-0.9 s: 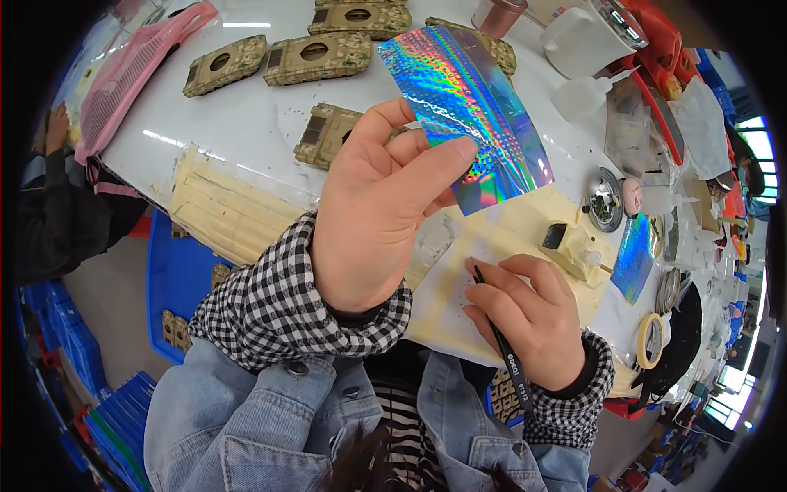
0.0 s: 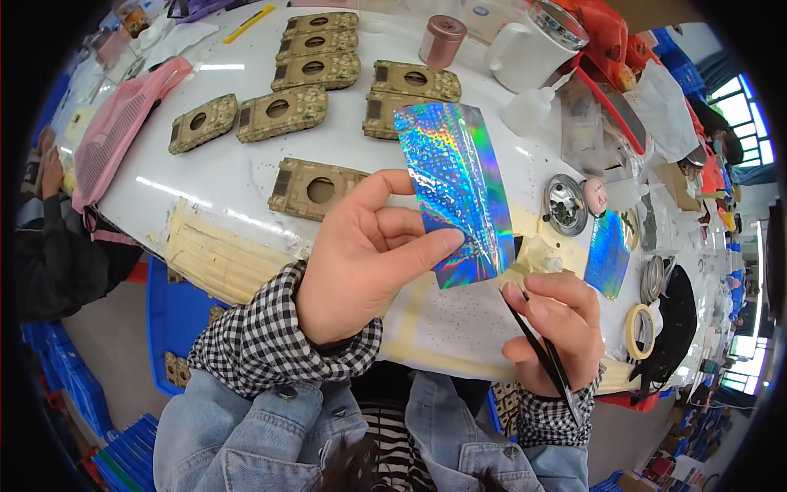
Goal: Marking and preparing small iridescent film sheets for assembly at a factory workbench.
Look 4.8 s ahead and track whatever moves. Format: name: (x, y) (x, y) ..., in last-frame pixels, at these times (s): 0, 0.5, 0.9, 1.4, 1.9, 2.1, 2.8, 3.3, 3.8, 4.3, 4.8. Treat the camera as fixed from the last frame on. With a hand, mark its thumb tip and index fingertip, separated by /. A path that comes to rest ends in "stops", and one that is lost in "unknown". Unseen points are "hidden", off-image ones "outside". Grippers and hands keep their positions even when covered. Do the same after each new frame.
iridescent blue film sheet: (457, 191) (475, 206) (481, 213) (481, 212) (477, 211) (477, 211) (486, 220) (422, 158) (427, 161) (426, 159) (481, 206)
black tweezers: (542, 353) (539, 343) (540, 345) (538, 347) (533, 350) (530, 354) (531, 360) (494, 353) (476, 351) (508, 339) (540, 347)
left hand: (450, 236)/(438, 187) (457, 256)/(462, 217) (455, 255)/(457, 217) unknown
right hand: (485, 353)/(521, 301) (480, 325)/(507, 279) (481, 328)/(507, 280) (477, 326)/(503, 283) (472, 324)/(498, 285) (473, 325)/(495, 288) (480, 331)/(495, 299) (455, 329)/(463, 299) (452, 322)/(450, 299) (466, 319)/(470, 296) (480, 332)/(501, 286)

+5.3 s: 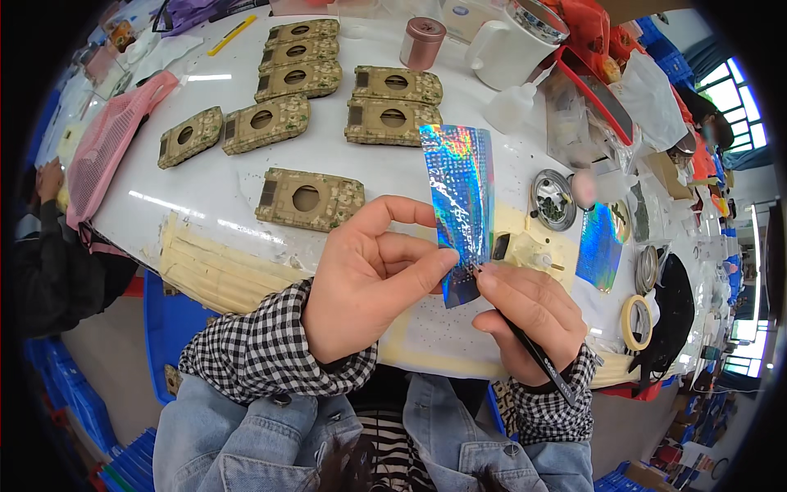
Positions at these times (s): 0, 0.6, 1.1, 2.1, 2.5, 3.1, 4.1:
iridescent blue film sheet: (461, 207) (463, 208) (463, 210) (463, 214) (463, 213) (449, 184) (418, 171)
black tweezers: (528, 338) (529, 337) (521, 347) (496, 366) (502, 367) (498, 374) (466, 362)
left hand: (446, 259)/(437, 221) (446, 262)/(436, 222) (445, 269)/(434, 224) (441, 266)/(433, 225) (443, 267)/(435, 226) (418, 224)/(401, 190) (394, 197)/(377, 167)
right hand: (468, 319)/(480, 275) (471, 319)/(483, 274) (466, 320)/(478, 280) (452, 331)/(464, 296) (454, 334)/(468, 297) (449, 346)/(459, 311) (439, 336)/(436, 315)

